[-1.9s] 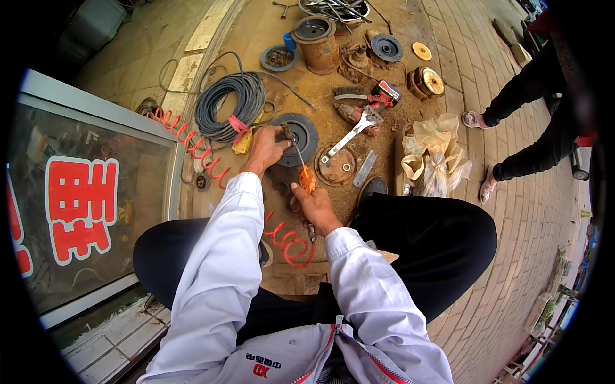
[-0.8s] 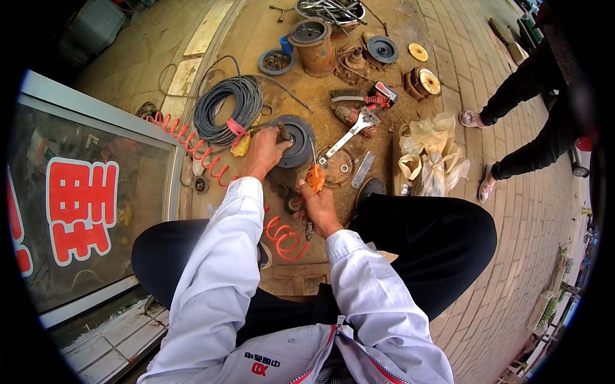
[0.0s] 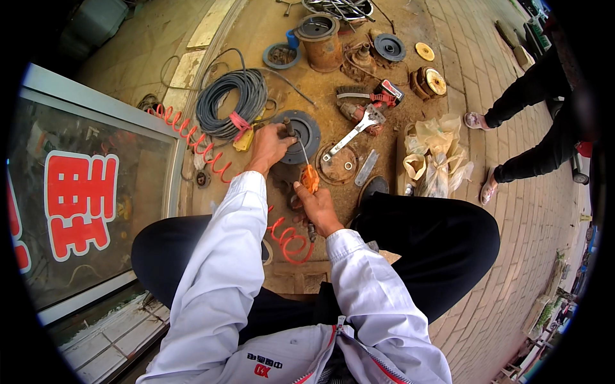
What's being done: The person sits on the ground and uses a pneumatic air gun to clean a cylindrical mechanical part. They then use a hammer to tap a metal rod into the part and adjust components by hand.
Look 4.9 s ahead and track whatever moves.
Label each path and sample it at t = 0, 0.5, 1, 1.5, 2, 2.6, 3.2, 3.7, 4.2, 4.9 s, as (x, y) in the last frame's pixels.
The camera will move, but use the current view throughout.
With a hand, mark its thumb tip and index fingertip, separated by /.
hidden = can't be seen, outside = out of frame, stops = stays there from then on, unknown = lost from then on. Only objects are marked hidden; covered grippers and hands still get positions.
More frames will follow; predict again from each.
orange pneumatic air gun: (309, 179) (309, 178) (309, 178) (309, 178) (311, 174) (323, 176) (317, 179) (309, 180) stops

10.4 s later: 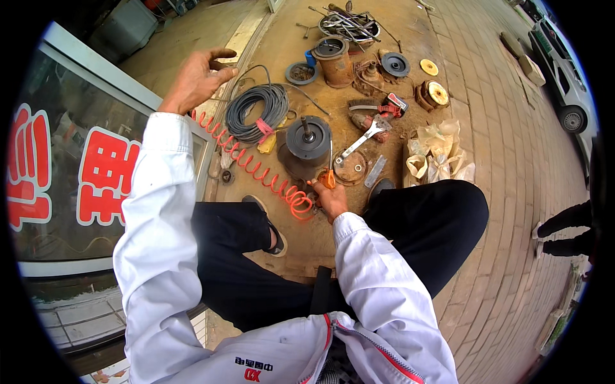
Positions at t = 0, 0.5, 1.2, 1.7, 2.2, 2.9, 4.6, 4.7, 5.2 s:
orange pneumatic air gun: (328, 179) (295, 176) (255, 122) stops
red coiled air hose: (264, 176) (247, 173) (241, 157) stops
dark brown rag: (293, 166) (293, 166) (293, 166) (293, 166) (293, 166) (291, 158) (279, 113) (284, 117) (310, 141)
left hand: (233, 70)/(231, 54) (197, 112)/(190, 94) (178, 128)/(173, 106) (225, 109)/(220, 92) (298, 187)/(292, 191) (278, 172)/(277, 170) (207, 120)/(201, 103) stops
right hand: (313, 181)/(313, 187) (280, 186)/(289, 189) (219, 181)/(226, 177) (373, 177)/(383, 166) (401, 146)/(407, 131) (402, 148)/(410, 137) (307, 123)/(298, 118) (316, 123)/(310, 119) (323, 166)/(327, 161)

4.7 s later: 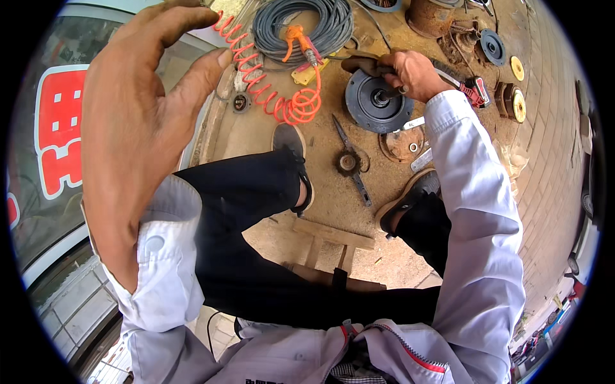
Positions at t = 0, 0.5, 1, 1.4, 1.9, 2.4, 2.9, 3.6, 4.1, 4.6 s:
dark brown rag: (365, 65) (399, 116) (397, 115) (395, 114) (399, 59) (424, 98) (348, 121) (365, 118) (500, 141) (468, 197)
left hand: (219, 57)/(205, 16) (217, 62)/(202, 12) (208, 77)/(201, 21) (218, 88)/(208, 26) (198, 95)/(194, 39) (201, 99)/(191, 41) (211, 99)/(205, 41) (227, 100)/(222, 42) (309, 96)/(306, 63) (365, 108)/(361, 87)
right hand: (391, 76)/(383, 65) (380, 137)/(387, 132) (345, 98)/(352, 90) (389, 140)/(383, 123) (401, 67)/(396, 52) (414, 101)/(414, 91) (344, 128)/(351, 120) (409, 135)/(412, 128) (529, 174)/(533, 163) (488, 193)/(483, 187)

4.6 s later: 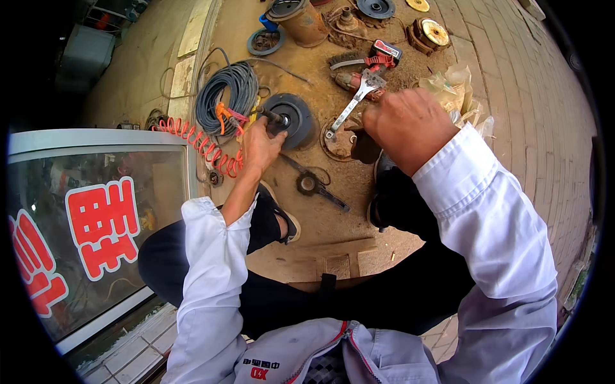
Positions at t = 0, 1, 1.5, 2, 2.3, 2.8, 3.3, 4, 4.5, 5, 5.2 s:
dark brown rag: (366, 146) (386, 137) (378, 135) (371, 134) (370, 131) (353, 142) (333, 142) (338, 127) (262, 105) (289, 99) (298, 103)
left hand: (282, 134)/(273, 122) (277, 123)/(272, 116) (276, 123)/(273, 116) (279, 127)/(274, 117) (279, 117)/(276, 110) (333, 162)/(314, 120) (324, 155)/(332, 152) (326, 145)/(336, 148) (310, 146)/(328, 153) stops
right hand: (388, 128)/(380, 126) (399, 114)/(402, 114) (395, 113)/(395, 112) (398, 119)/(388, 114) (395, 114)/(387, 110) (367, 123)/(361, 121) (366, 130)/(340, 125) (340, 103)/(346, 98) (282, 122)/(275, 117) (317, 117)/(306, 116) (311, 113)/(301, 108)

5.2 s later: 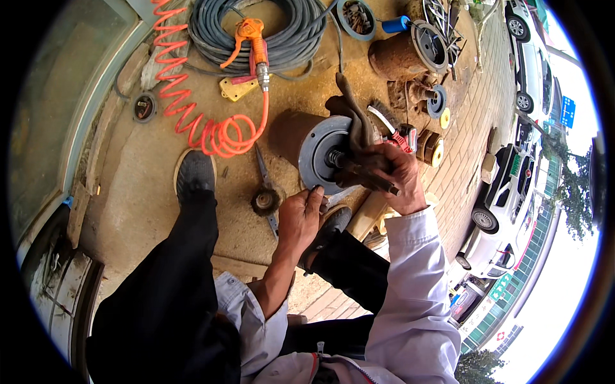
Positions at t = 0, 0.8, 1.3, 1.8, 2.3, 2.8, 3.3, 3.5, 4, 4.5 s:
orange pneumatic air gun: (253, 37) (253, 37) (253, 37) (253, 37) (253, 37) (251, 40) (498, 229) (419, 279) (394, 251) (347, 233)
red coiled air hose: (190, 122) (190, 122) (190, 122) (190, 122) (190, 122) (180, 89) outside (346, 374) (318, 314) (261, 255)
dark brown rag: (359, 149) (370, 172) (346, 160) (348, 150) (322, 190) (368, 195) stops
cylindrical motor with gray end plate and shaft: (328, 156) (328, 156) (328, 156) (328, 156) (328, 156) (328, 156) (328, 156) (328, 156) (328, 156) (315, 133)
left hand: (321, 188)/(323, 203) (305, 180)/(308, 189) (296, 179)/(298, 185) (295, 178)/(297, 185) (292, 176)/(290, 181) (258, 76)/(258, 78) (370, 314)/(370, 303) (339, 320)/(333, 317) (327, 286)/(320, 276) (304, 142)/(294, 110)
right hand: (365, 175)/(360, 158) (380, 172)/(386, 159) (343, 176)/(350, 163) (350, 176)/(353, 152) (335, 202)/(331, 189) (412, 282)/(432, 257) (444, 318)/(457, 245) (398, 295)/(394, 267) (381, 251)/(372, 241) (331, 234)/(314, 232)

